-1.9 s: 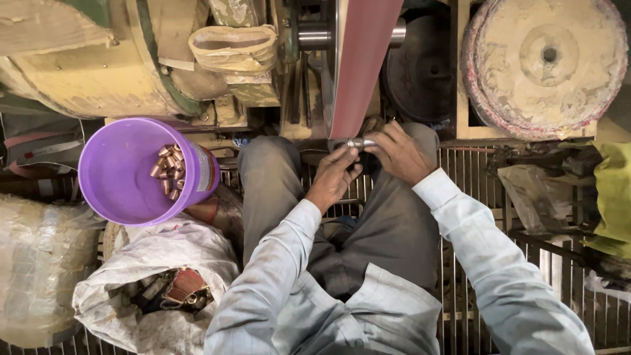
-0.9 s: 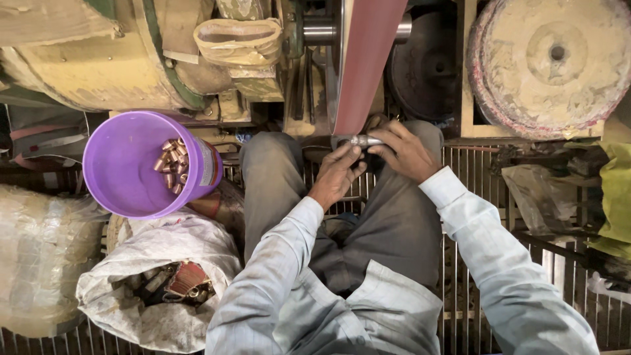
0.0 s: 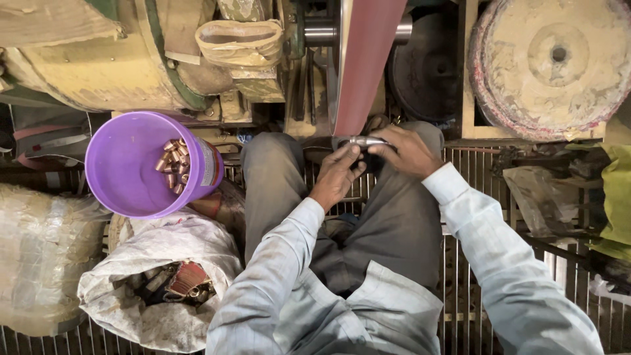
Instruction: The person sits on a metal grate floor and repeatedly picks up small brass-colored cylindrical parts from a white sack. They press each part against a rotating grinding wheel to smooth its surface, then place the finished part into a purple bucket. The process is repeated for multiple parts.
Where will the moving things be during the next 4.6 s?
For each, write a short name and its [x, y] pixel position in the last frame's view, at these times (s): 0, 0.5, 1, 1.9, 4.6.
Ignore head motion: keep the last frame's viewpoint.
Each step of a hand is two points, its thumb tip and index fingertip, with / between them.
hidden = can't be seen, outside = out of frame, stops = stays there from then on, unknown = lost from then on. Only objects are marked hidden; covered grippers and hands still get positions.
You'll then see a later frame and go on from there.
silver steel tube holder: [367, 141] [365, 140] [365, 141] [366, 169] hidden
left hand: [354, 146]/[362, 142] [354, 146]/[361, 144] [353, 148]/[360, 145] [359, 178]/[368, 173] [279, 256]/[288, 247]
right hand: [372, 147]/[371, 135] [373, 144]/[373, 134] [372, 143]/[374, 138] [380, 167]/[382, 177] unknown

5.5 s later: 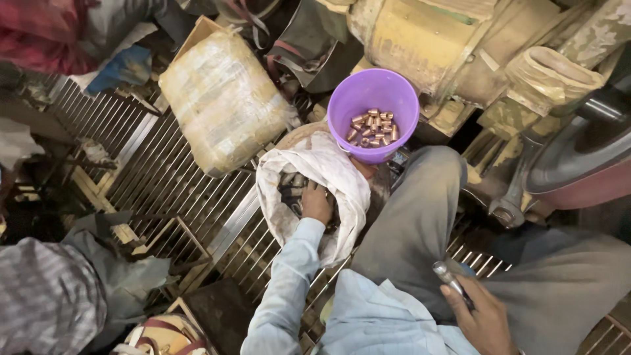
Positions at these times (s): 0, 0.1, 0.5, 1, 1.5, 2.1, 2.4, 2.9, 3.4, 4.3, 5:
silver steel tube holder: [453, 284] [450, 283] [445, 272] [512, 293] [516, 293] [512, 299] [510, 300] [506, 294] [513, 295] [516, 295] [521, 317]
small brass cylindrical part: hidden hidden [368, 230] [474, 272] [478, 273] [483, 276] [477, 276] [483, 271] [481, 273] [487, 275] [496, 273]
left hand: [330, 196]/[326, 183] [329, 195]/[325, 185] [365, 232]/[369, 219] [472, 285]/[478, 266] [475, 286]/[489, 268] [481, 287]/[494, 274] [474, 284]/[490, 271] [475, 272]/[495, 263] [470, 271]/[492, 266] [476, 273]/[497, 265] [492, 274]/[507, 269]
right hand: [447, 288]/[453, 273] [445, 288]/[452, 273] [443, 284]/[450, 259] [504, 309]/[522, 281] [516, 311]/[533, 284] [508, 318]/[520, 290] [509, 317]/[517, 290] [518, 327]/[507, 297] [508, 313]/[527, 288] [512, 314]/[528, 283] [522, 329]/[517, 302]

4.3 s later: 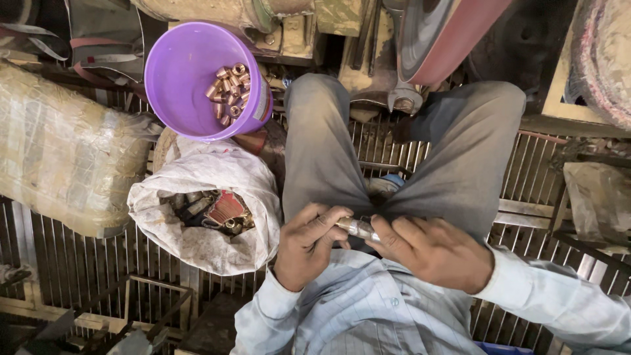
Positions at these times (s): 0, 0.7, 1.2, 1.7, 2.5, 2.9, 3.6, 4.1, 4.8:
silver steel tube holder: [374, 233] [392, 244] [399, 263] [387, 254] [395, 231] [407, 214] [426, 114] [430, 106] [429, 105]
small brass cylindrical part: [346, 224] [344, 225] [360, 246] [355, 246] [360, 227] [361, 210] hidden hidden hidden
left hand: [338, 226]/[348, 210] [341, 229]/[352, 215] [354, 256]/[367, 234] [368, 263]/[374, 233] [382, 234]/[390, 218] [383, 210]/[393, 195] [409, 117]/[414, 110] [412, 108]/[417, 103] [410, 105]/[415, 102]
right hand: [379, 250]/[377, 216] [394, 257]/[387, 229] [404, 264]/[380, 254] [403, 259]/[376, 238] [417, 228]/[392, 257] [405, 221]/[402, 208] [430, 124]/[435, 105] [433, 116]/[439, 96] [433, 113]/[438, 97]

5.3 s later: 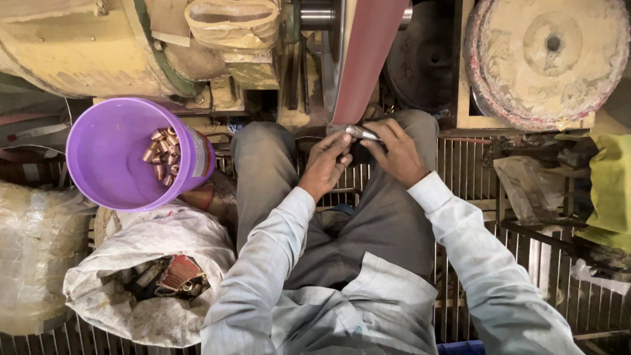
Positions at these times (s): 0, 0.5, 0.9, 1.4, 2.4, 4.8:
silver steel tube holder: [363, 133] [363, 135] [363, 136] [359, 134] [364, 133] [360, 184]
left hand: [345, 137]/[351, 133] [345, 137]/[350, 134] [344, 137]/[350, 133] [344, 137]/[351, 133] [343, 136]/[352, 130] [320, 205]/[321, 188]
right hand: [364, 143]/[365, 126] [366, 139]/[366, 128] [363, 143]/[365, 127] [365, 138]/[365, 132] [363, 143]/[370, 126] [368, 197]/[368, 185]

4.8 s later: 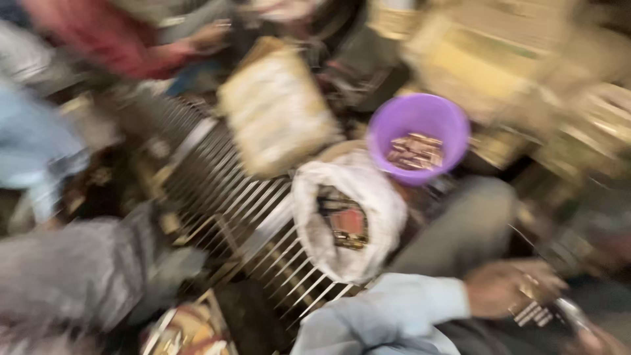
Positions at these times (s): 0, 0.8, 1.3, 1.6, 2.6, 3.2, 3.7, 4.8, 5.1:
silver steel tube holder: [575, 316] [573, 330] [569, 339] [566, 340] [563, 352] [543, 347] [544, 348] outside outside
small brass cylindrical part: [528, 287] [538, 301] [545, 312] [540, 315] [543, 324] [537, 324] [537, 313] hidden hidden
left hand: [548, 291]/[564, 281] [534, 310]/[555, 282] [533, 313]/[569, 302] [530, 317]/[564, 311] [524, 322]/[565, 319] [519, 321]/[556, 318] [532, 302]/[549, 308] outside outside/[586, 354]
right hand: [577, 333]/[582, 324] [570, 353]/[598, 330] outside/[599, 337] outside/[598, 341] outside/[562, 349] outside outside/[548, 349] outside/[541, 354] outside/[533, 352]

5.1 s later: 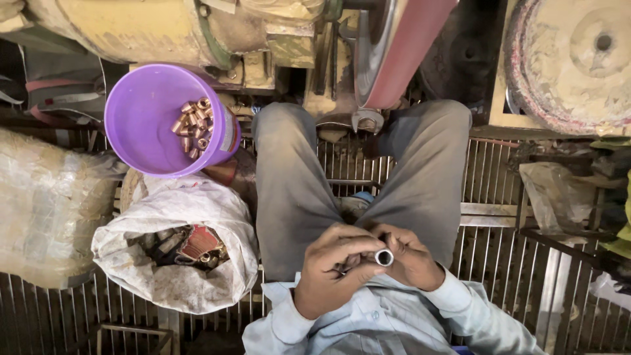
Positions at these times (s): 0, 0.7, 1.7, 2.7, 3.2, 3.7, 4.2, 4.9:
silver steel tube holder: [384, 256] [375, 245] [371, 253] [345, 254] [371, 259] [399, 224] [388, 146] [384, 123]
small brass cylindrical part: hidden [322, 244] [326, 253] hidden hidden [359, 224] hidden hidden
left hand: [382, 268]/[378, 244] [341, 248]/[342, 234] [348, 252]/[349, 236] [333, 238]/[340, 224] [353, 246]/[362, 230] [388, 227]/[393, 212] [375, 149]/[381, 142] [371, 127]/[378, 123]
right hand: [395, 235]/[368, 244] [383, 260]/[380, 234] [386, 264]/[377, 257] [381, 263]/[390, 290] [400, 256]/[395, 282] [400, 236]/[403, 217] [392, 157]/[396, 139] [390, 133]/[391, 116]

